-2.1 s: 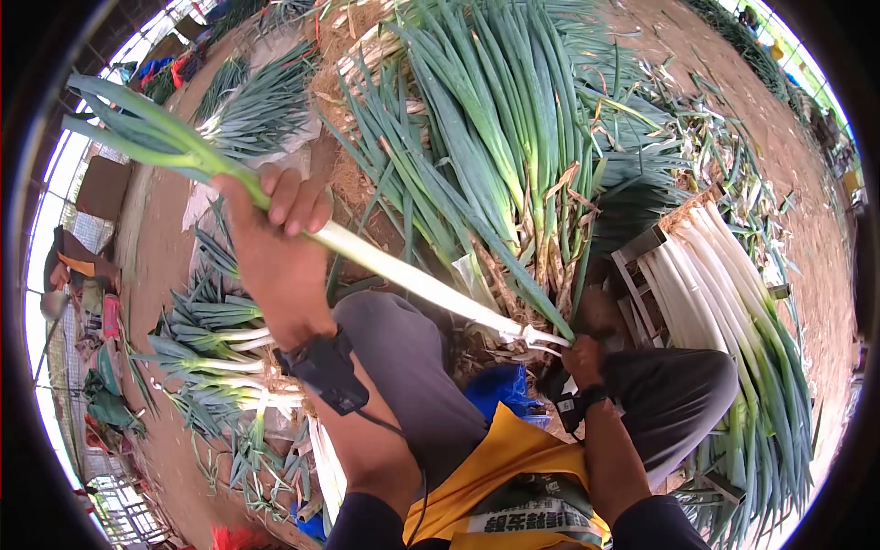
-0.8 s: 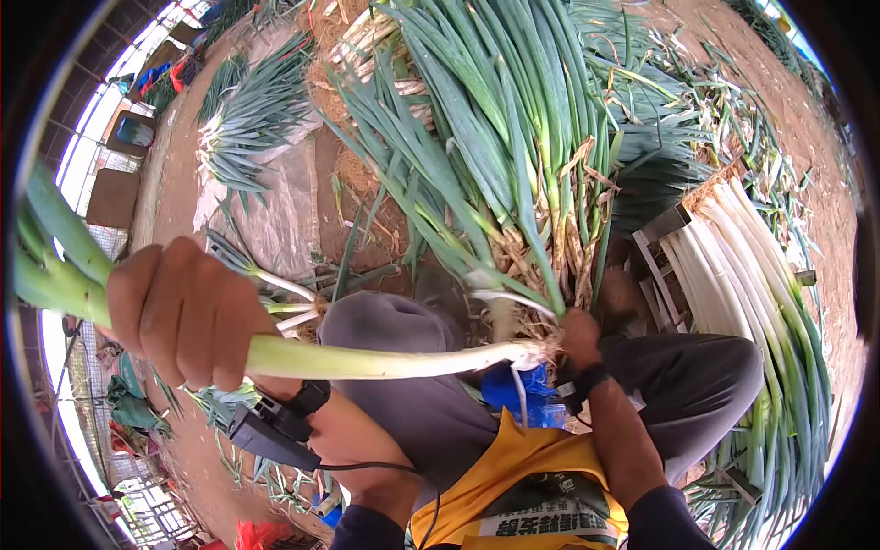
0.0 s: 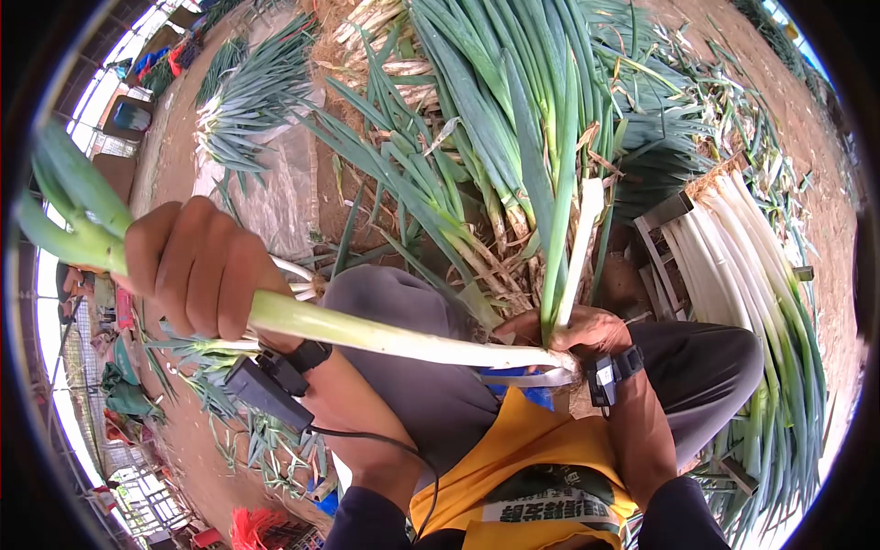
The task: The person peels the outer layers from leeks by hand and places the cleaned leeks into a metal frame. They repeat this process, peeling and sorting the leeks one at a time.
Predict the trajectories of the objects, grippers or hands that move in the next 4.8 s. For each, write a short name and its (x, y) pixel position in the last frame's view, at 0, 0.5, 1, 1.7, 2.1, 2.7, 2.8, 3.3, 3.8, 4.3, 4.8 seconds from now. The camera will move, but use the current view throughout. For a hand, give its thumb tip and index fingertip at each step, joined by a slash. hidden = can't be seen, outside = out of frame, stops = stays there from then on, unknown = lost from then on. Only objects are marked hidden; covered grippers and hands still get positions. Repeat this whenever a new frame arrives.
long leek with white stalk: (268, 312) (289, 235) (289, 247) (292, 252) (286, 270) (268, 251) (262, 238) (288, 211) (263, 232) (260, 224) (275, 237)
outer leek leaves with white sheath: (558, 254) (559, 256) (556, 247) (625, 212) (674, 212) (583, 241) (694, 147) hidden hidden hidden hidden
left hand: (120, 279)/(158, 294) (170, 186)/(210, 192) (165, 200)/(207, 207) (151, 224)/(197, 236) (128, 247)/(169, 260) (110, 294)/(144, 299) (108, 300)/(143, 307) (138, 257)/(179, 261) (133, 267)/(171, 276) (145, 262)/(184, 268) (152, 252)/(185, 266)
right hand: (551, 346)/(508, 331) (521, 354)/(524, 317) (533, 321)/(530, 308) (603, 271)/(582, 272) (640, 261)/(631, 268) (645, 250)/(661, 256) (764, 168)/(782, 159) (709, 198)/(711, 154) (689, 191)/(683, 210) (784, 137)/(810, 120) (700, 186)/(694, 179)

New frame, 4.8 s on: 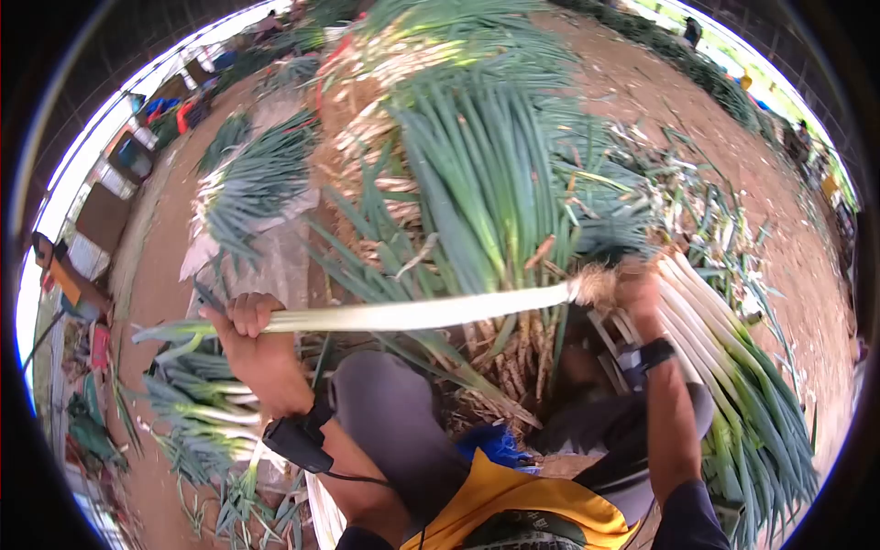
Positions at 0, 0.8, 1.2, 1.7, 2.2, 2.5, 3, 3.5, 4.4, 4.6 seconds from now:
long leek with white stalk: (309, 320) (455, 270) (703, 272) hidden (759, 380) (758, 371) stops
left hand: (199, 308)/(230, 327) (357, 253)/(421, 254) (536, 293)/(569, 282) (557, 290)/(571, 309) (595, 318)/(594, 335) (642, 313)/(635, 328) (694, 313)/(694, 291) (689, 324)/(693, 291) (646, 325)/(649, 292) (595, 309)/(591, 284)
right hand: (636, 275)/(631, 270) (469, 311)/(463, 277) (732, 273)/(712, 262) unknown

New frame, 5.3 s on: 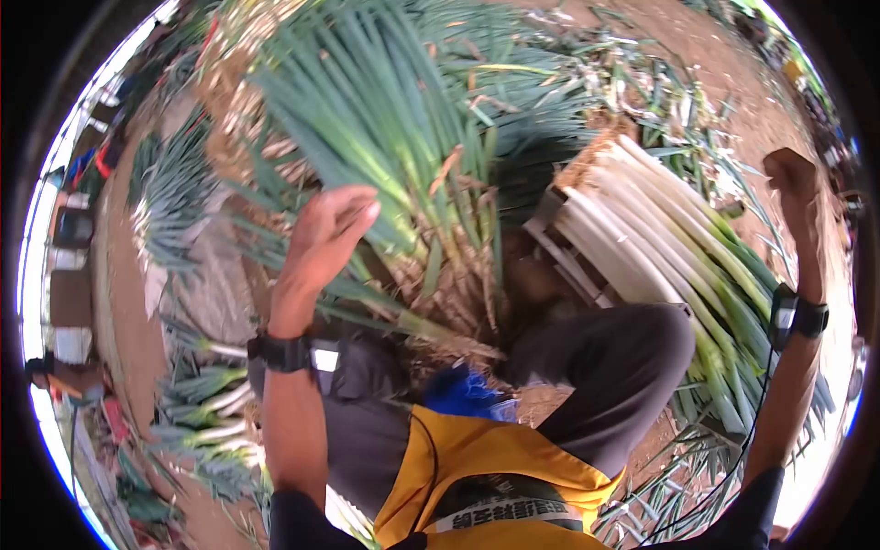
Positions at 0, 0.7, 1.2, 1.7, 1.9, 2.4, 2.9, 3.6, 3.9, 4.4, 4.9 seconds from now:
thick leek with curved stalk: hidden hidden hidden (433, 208) (455, 212) (435, 205) (338, 233) (268, 235) (244, 233) (214, 251) (238, 260)
loose green leek leaf: hidden (400, 317) (376, 191) hidden hidden hidden hidden hidden hidden hidden hidden
broad outer leek leaf: hidden hidden hidden hidden hidden hidden hidden (301, 142) (340, 226) (430, 314) hidden
left hand: (372, 207)/(370, 193) (295, 207)/(279, 206) (265, 204)/(274, 214) (269, 203)/(277, 214) (267, 209)/(274, 219) (283, 205)/(287, 213) (247, 182)/(299, 173) (218, 196)/(242, 191) (189, 205)/(213, 199) (137, 233)/(178, 211) (157, 218)/(210, 199)
right hand: (772, 171)/(770, 164) (441, 346)/(448, 338) (451, 119)/(445, 115) (480, 213)/(479, 201) (463, 251)/(469, 234) (452, 254)/(457, 247) (380, 316)/(361, 296) (326, 307)/(323, 286) (387, 342)/(380, 331) (490, 322)/(498, 316) (373, 310)/(371, 269)

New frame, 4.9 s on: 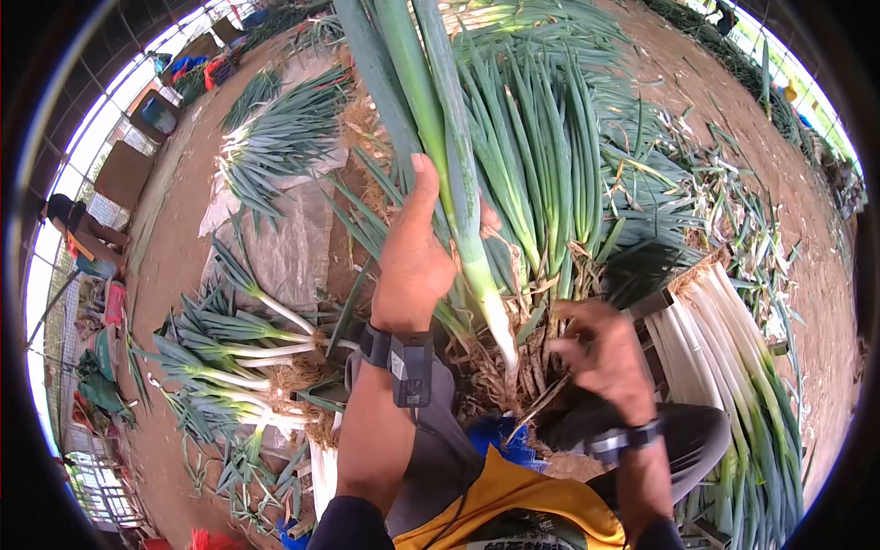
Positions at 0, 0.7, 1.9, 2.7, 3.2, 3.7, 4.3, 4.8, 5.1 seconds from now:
thick leek with curved stalk: (467, 247) (480, 256) (519, 255) (522, 262) (513, 258) (501, 259) (446, 235) (407, 229) (359, 215)
pointed outer leek leaf: hidden hidden (537, 189) (601, 195) (601, 218) (624, 215) (512, 306) (516, 376) (490, 357)
left hand: (412, 156)/(471, 176) (427, 165)/(486, 199) (505, 200)/(527, 183) (522, 210)/(534, 201) (523, 206)/(524, 203) (499, 196)/(502, 193) (434, 169)/(443, 165) (377, 161)/(392, 155) (304, 163)/(333, 152)
right hand: (558, 342)/(568, 308) (534, 354)/(527, 338) (526, 312)/(533, 278) (523, 319)/(533, 295) (520, 342)/(518, 328) (534, 356)/(527, 344) (536, 386)/(537, 369) (540, 424)/(543, 419) (548, 415)/(554, 412)

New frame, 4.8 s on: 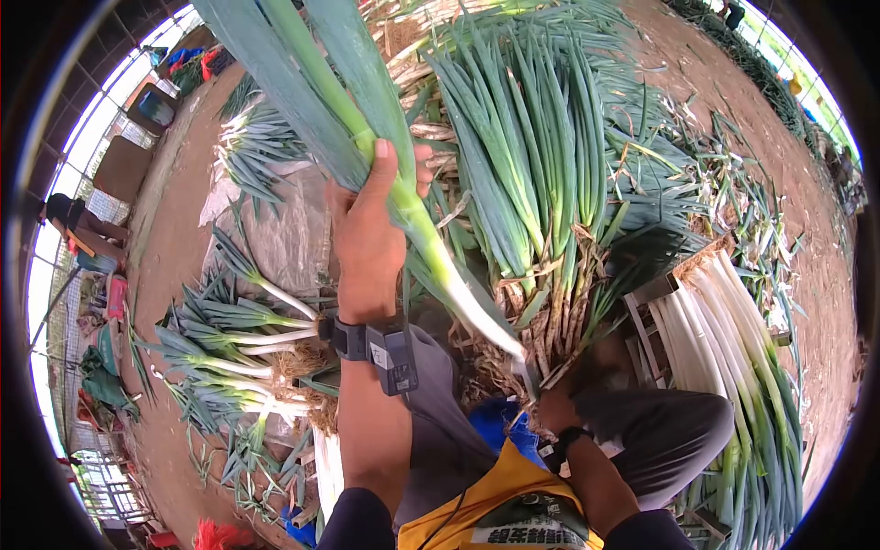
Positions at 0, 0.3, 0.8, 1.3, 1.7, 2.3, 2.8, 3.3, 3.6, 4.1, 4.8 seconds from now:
thick leek with curved stalk: (410, 209) (361, 195) (380, 203) (436, 220) (452, 232) (412, 193) (344, 197) (325, 206) (325, 211) (307, 218) (468, 205)
pointed outer leek leaf: (520, 360) (493, 340) hidden hidden hidden hidden hidden hidden hidden hidden hidden
left hand: (378, 138)/(393, 133) (302, 142)/(332, 131) (288, 155)/(350, 141) (358, 147)/(424, 150) (355, 159)/(432, 160) (330, 162)/(422, 164) (249, 186)/(335, 176) (234, 200)/(308, 184) (233, 203)/(306, 189) (211, 211)/(288, 189) (385, 167)/(479, 178)
right hand: (544, 408)/(547, 404) (552, 400)/(557, 397) (724, 214)/(745, 186) (513, 342)/(509, 329) (533, 335)/(523, 333) (574, 310)/(570, 312) (551, 350)/(553, 343) (555, 327)/(554, 312) (566, 331)/(568, 334) (690, 237)/(695, 220) (558, 279)/(528, 255)

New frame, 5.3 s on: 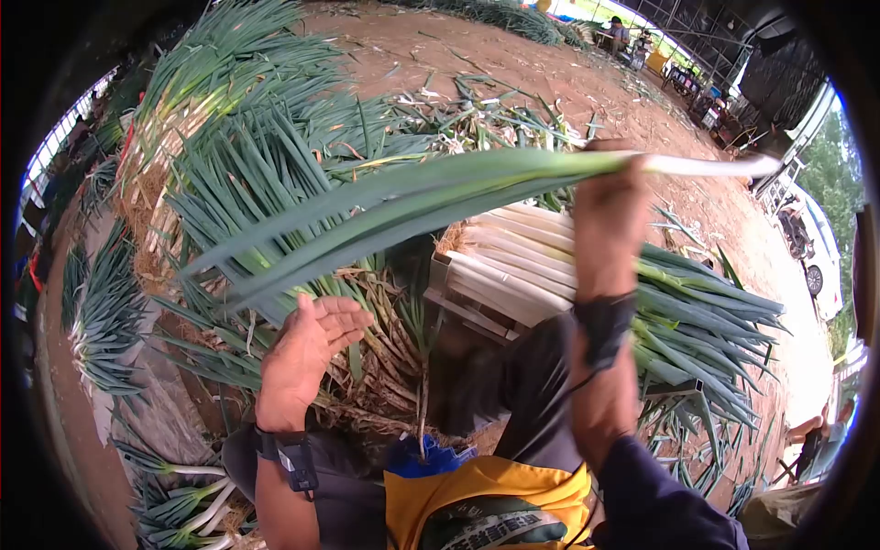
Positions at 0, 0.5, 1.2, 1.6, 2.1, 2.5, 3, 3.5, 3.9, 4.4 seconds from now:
thick leek with curved stalk: (577, 165) (678, 170) (599, 255) (597, 271) (604, 282) (604, 282) hidden hidden hidden hidden
leek with pale green neck: hidden hidden hidden hidden hidden hidden (339, 281) (326, 292) (253, 272) (215, 324)
left hand: (292, 290)/(350, 305) (343, 283)/(368, 302) (534, 232)/(517, 211) (537, 247)/(521, 218) (542, 242)/(523, 214) (512, 253)/(491, 222) (265, 288)/(262, 286) (227, 291)/(225, 307) (252, 288)/(254, 289) (190, 290)/(217, 284)
right hand: (646, 155)/(618, 146) (681, 177)/(682, 159) (599, 244)/(603, 240) (594, 253)/(598, 242) (632, 268)/(629, 241) (634, 272)/(628, 242) (409, 334)/(412, 319) (357, 325)/(363, 316) (316, 312)/(309, 302) (296, 341)/(290, 344)

